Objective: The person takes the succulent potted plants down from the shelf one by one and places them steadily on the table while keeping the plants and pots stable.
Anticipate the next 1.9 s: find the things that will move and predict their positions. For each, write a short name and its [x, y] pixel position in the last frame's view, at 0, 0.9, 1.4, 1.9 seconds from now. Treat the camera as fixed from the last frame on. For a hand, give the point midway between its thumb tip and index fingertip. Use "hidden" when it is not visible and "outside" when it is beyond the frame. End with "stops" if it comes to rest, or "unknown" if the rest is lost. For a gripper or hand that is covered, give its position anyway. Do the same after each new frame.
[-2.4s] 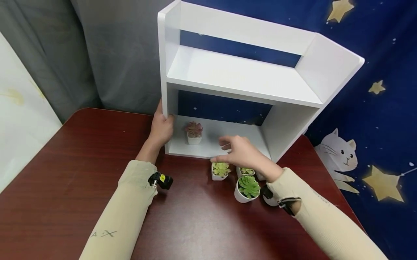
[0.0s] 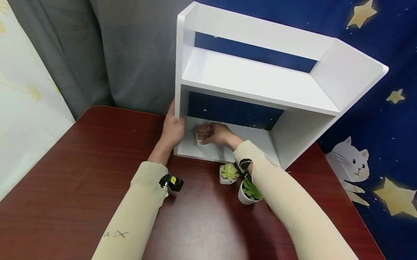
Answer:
pink succulent in square white pot: [203, 134] [201, 141] [207, 150] [216, 170]
right hand: [199, 137] [199, 148] [206, 156] [213, 174]

